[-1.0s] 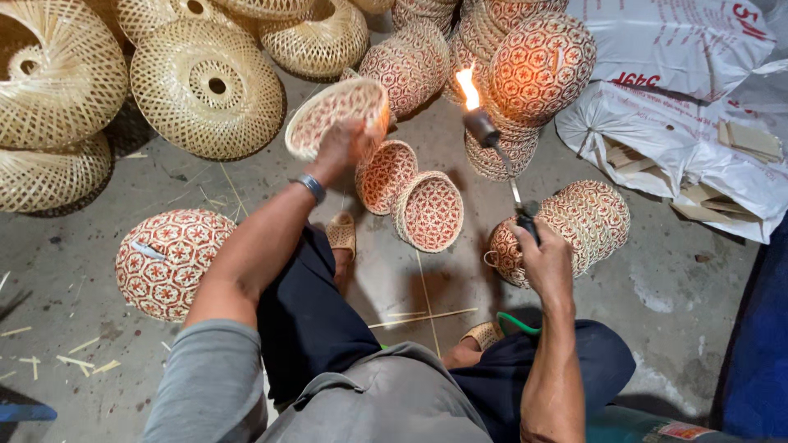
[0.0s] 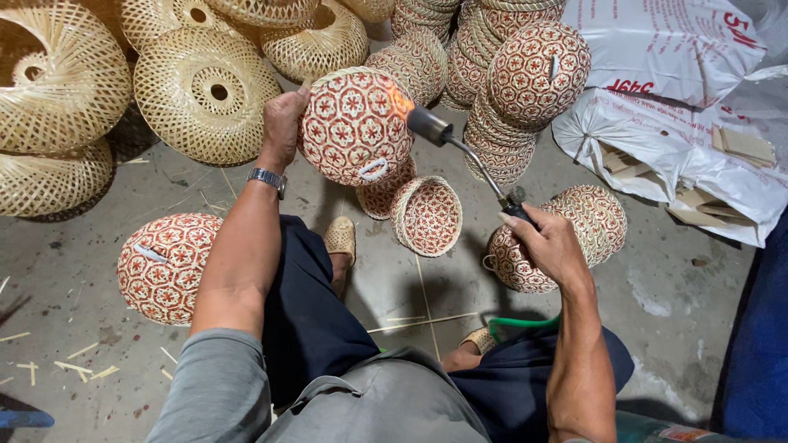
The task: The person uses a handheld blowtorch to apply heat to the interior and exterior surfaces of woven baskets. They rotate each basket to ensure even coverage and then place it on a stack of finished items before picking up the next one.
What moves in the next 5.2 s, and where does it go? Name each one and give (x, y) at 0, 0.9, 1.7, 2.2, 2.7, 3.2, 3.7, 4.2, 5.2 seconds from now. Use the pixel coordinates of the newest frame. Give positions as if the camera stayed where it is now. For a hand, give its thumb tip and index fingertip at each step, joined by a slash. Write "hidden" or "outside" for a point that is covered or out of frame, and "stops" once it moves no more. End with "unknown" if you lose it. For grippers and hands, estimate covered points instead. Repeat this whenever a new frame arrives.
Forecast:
red-patterned woven basket: (357, 126) (340, 106) (335, 95) (352, 107) (367, 133) (367, 129) (374, 134) (339, 94) (347, 75)
handheld blowtorch with green hose: (477, 161) (462, 171) (457, 178) (490, 168) (481, 150) (477, 145) (456, 152) (435, 168) (469, 148)
left hand: (303, 89)/(312, 106) (270, 85)/(303, 80) (262, 83)/(288, 83) (284, 78)/(302, 90) (336, 104)/(339, 120) (349, 115)/(349, 121) (347, 109)/(360, 105) (300, 96)/(310, 81) (282, 80)/(293, 78)
right hand: (508, 218)/(511, 231) (499, 233)/(502, 250) (491, 239)/(487, 252) (517, 222)/(513, 236) (512, 204)/(513, 220) (513, 199)/(521, 221) (491, 206)/(495, 196) (469, 218)/(476, 199) (503, 207)/(506, 205)

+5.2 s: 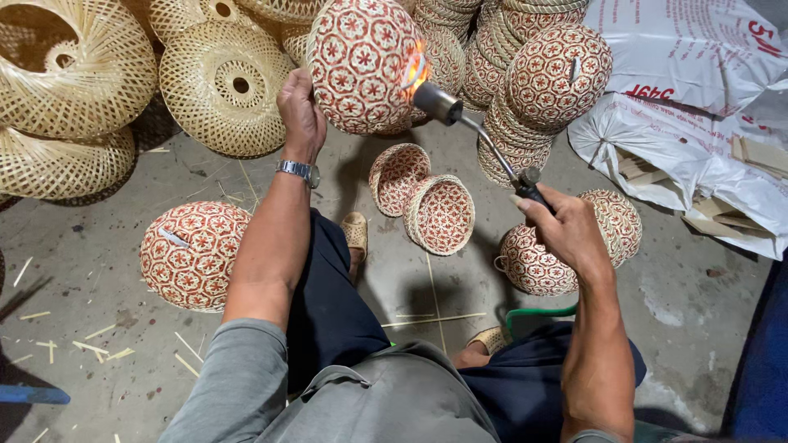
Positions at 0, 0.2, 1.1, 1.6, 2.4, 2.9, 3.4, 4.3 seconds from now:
red-patterned woven basket: (366, 65) (363, 66) (374, 82) (359, 59) (394, 103) (348, 85) (170, 125) (207, 233)
handheld blowtorch with green hose: (488, 141) (503, 135) (521, 125) (480, 154) (513, 134) (497, 160) (517, 144) (480, 156)
left hand: (302, 70)/(312, 68) (299, 65)/(308, 66) (301, 70)/(311, 69) (301, 71)/(316, 54) (346, 84)/(353, 94) (300, 79)/(309, 72) (66, 143)/(76, 125) (158, 288)/(158, 278)
right hand: (521, 202)/(523, 200) (537, 196)/(536, 193) (555, 183)/(554, 193) (513, 214)/(510, 213) (541, 184)/(544, 202) (523, 215)/(529, 224) (535, 206)/(535, 220) (508, 214)/(511, 226)

